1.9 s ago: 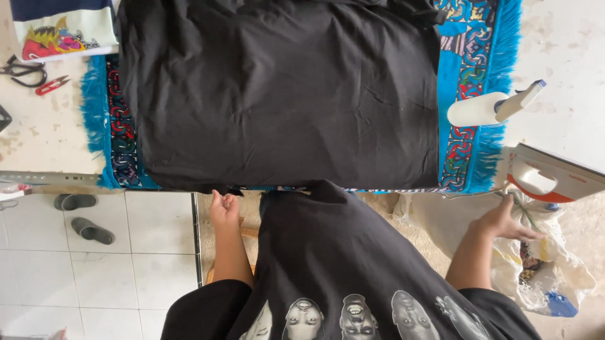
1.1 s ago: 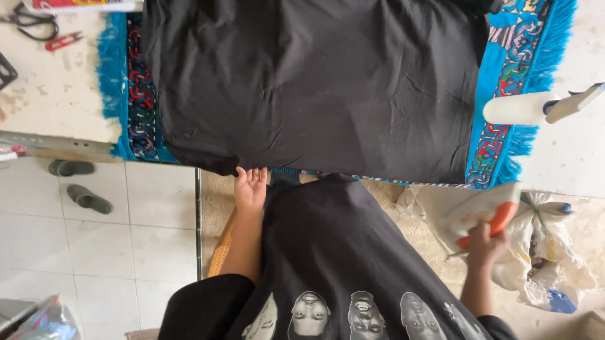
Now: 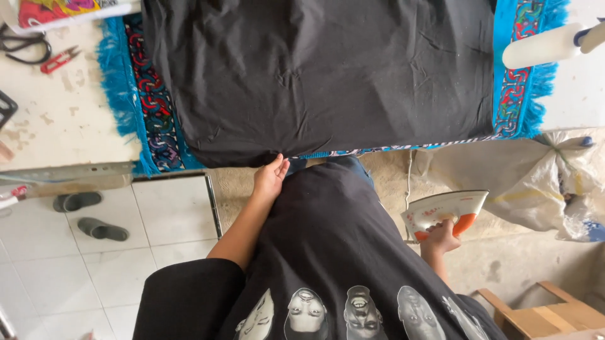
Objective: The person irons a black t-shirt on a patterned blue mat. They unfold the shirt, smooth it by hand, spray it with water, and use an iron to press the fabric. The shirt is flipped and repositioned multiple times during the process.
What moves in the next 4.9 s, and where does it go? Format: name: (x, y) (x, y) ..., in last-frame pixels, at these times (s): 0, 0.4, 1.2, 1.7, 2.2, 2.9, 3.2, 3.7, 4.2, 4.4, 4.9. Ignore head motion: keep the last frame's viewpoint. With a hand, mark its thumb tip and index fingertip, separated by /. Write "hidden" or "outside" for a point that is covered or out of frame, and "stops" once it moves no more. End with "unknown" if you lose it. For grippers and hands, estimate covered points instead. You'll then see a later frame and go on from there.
white and orange iron: (444, 214) (433, 207) (438, 177) (313, 121) (358, 105) (437, 109) (478, 108) (370, 112) (442, 97) (474, 96) (373, 102)
left hand: (282, 154)/(279, 157) (282, 156)/(280, 157) (272, 152)/(276, 156) (276, 152)/(270, 162) (258, 159)/(235, 156) (298, 138)/(279, 111) stops
right hand: (447, 219)/(449, 224) (430, 210)/(436, 212) (447, 185)/(455, 174) (312, 121)/(322, 107) (362, 98)/(372, 93) (447, 99)/(460, 97) (492, 97)/(503, 97) (377, 115)/(388, 102) (449, 90)/(462, 87) (488, 83)/(496, 83) (370, 102)/(380, 95)

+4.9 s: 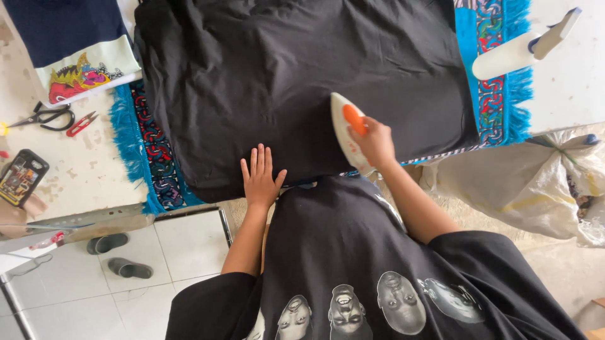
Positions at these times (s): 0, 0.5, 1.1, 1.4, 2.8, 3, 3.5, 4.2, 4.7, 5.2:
white and orange iron: (353, 129) (330, 137) (467, 129) (429, 143) (397, 88) (386, 109) (281, 128) (244, 126) (234, 146) (206, 134)
black t-shirt: (307, 83) (307, 83) (307, 83) (307, 83) (307, 83) (307, 83) (307, 83) (288, 87) (295, 77) (290, 78)
left hand: (286, 171)/(268, 149) (286, 173)/(268, 149) (285, 173)/(267, 150) (310, 172)/(300, 146) (313, 186)/(303, 155) (307, 191)/(284, 165) (260, 193)/(243, 186) (196, 183)/(176, 177) (193, 165)/(194, 170) (188, 168)/(188, 172)
right hand: (349, 130)/(359, 122) (329, 141)/(342, 139) (472, 120)/(481, 122) (433, 154)/(432, 136) (395, 92)/(397, 73) (388, 114)/(386, 97) (282, 133)/(282, 117) (247, 128)/(248, 114) (239, 149)/(236, 135) (209, 136)/(207, 123)

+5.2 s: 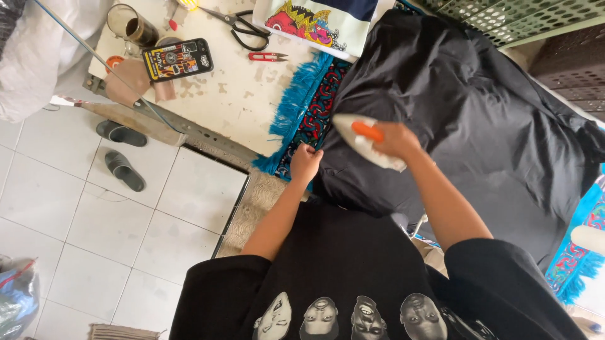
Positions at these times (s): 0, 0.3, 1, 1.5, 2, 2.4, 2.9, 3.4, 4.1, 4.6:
white and orange iron: (369, 140) (369, 125) (369, 177) (353, 168) (356, 151) (360, 138) (357, 165) (351, 160) (348, 157) (344, 154)
left hand: (321, 151)/(314, 152) (325, 155)/(317, 153) (321, 167)/(308, 163) (316, 168)/(312, 165) (317, 171)/(311, 166) (320, 171)/(310, 168) (331, 107)/(321, 102) (332, 103)/(327, 101) (331, 96)/(328, 96) (329, 94)/(327, 98)
right hand: (374, 144)/(375, 131) (373, 128)/(377, 119) (372, 187)/(373, 173) (359, 174)/(358, 160) (361, 161)/(361, 148) (362, 146)/(365, 135) (362, 175)/(357, 163) (353, 167)/(349, 155) (351, 165)/(348, 155) (347, 161)/(342, 154)

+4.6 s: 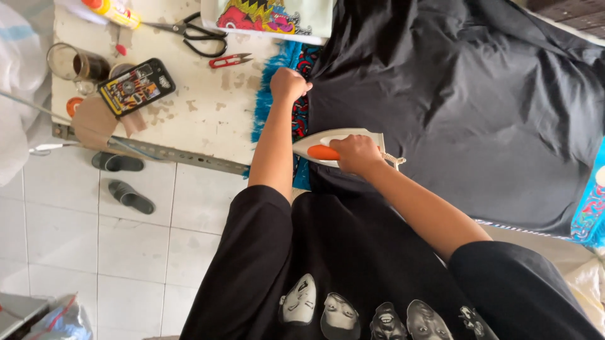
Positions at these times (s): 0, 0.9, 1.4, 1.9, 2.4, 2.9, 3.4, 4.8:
white and orange iron: (337, 148) (338, 132) (339, 158) (418, 188) (393, 112) (449, 154) (565, 199) (433, 194)
left hand: (309, 87)/(307, 91) (308, 86)/(307, 90) (309, 84)/(304, 90) (322, 94)/(314, 84) (354, 154)/(331, 132) (357, 154)/(335, 132) (400, 192)/(393, 168) (368, 207)/(358, 210)
right hand: (341, 155)/(335, 148) (342, 139)/(337, 134) (346, 166)/(339, 163) (422, 201)/(427, 189) (399, 121)/(401, 112) (453, 162)/(457, 152) (568, 208)/(566, 203) (433, 209)/(433, 194)

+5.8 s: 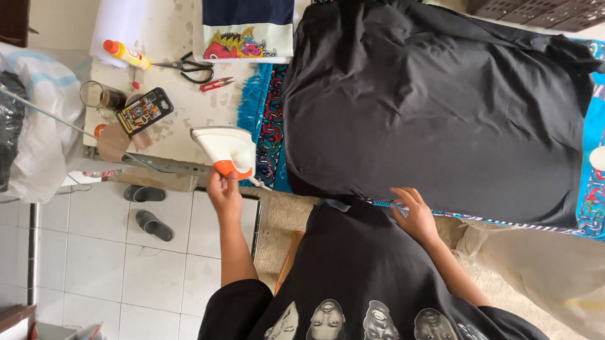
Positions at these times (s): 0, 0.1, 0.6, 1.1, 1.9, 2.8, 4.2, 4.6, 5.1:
white and orange iron: (227, 151) (217, 147) (211, 147) stops
black t-shirt: (430, 113) (430, 113) (430, 113) (417, 116) (429, 112) (415, 130) (423, 100) (417, 107) (420, 105)
left hand: (235, 170)/(222, 161) (226, 166)/(212, 157) (227, 161)/(211, 158) (314, 184)/(294, 195) (307, 193)/(296, 196) (273, 221)/(273, 232) (295, 110)/(288, 103) (277, 141)/(271, 143) (273, 134)/(259, 137)
right hand: (392, 209)/(390, 191) (402, 211)/(402, 192) (470, 213)/(485, 201) (534, 213)/(541, 228) (561, 208)/(557, 216) (549, 258)/(541, 248) (563, 153)/(574, 149) (563, 179)/(565, 183) (575, 180)/(577, 181)

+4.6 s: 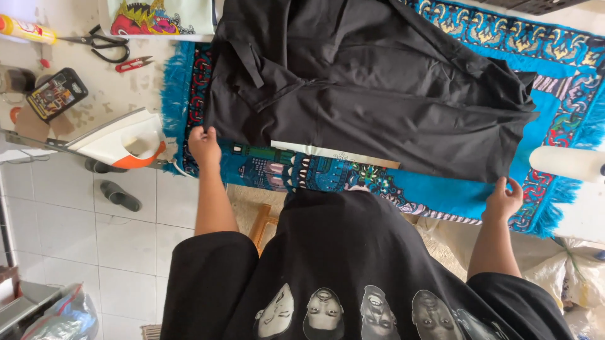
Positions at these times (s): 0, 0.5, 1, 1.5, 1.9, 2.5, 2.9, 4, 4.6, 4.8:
black t-shirt: (361, 93) (364, 91) (364, 89) (363, 92) (352, 117) (344, 120) (342, 116) (339, 111) (361, 117) (363, 114)
left hand: (209, 127)/(204, 127) (200, 121)/(186, 123) (228, 126)/(228, 127) (219, 125)/(222, 119) (225, 167)/(220, 161) (217, 172)/(210, 163) (212, 171)/(209, 157) (211, 156)/(206, 155) (312, 145)/(314, 134) (329, 135)/(331, 123)
right hand: (504, 176)/(507, 178) (517, 175)/(520, 176) (499, 172)/(496, 176) (490, 172)/(491, 169) (482, 210)/(490, 204) (439, 168)/(456, 156) (263, 147)/(264, 102) (318, 131)/(317, 110) (452, 149)/(450, 134) (462, 138)/(467, 135)

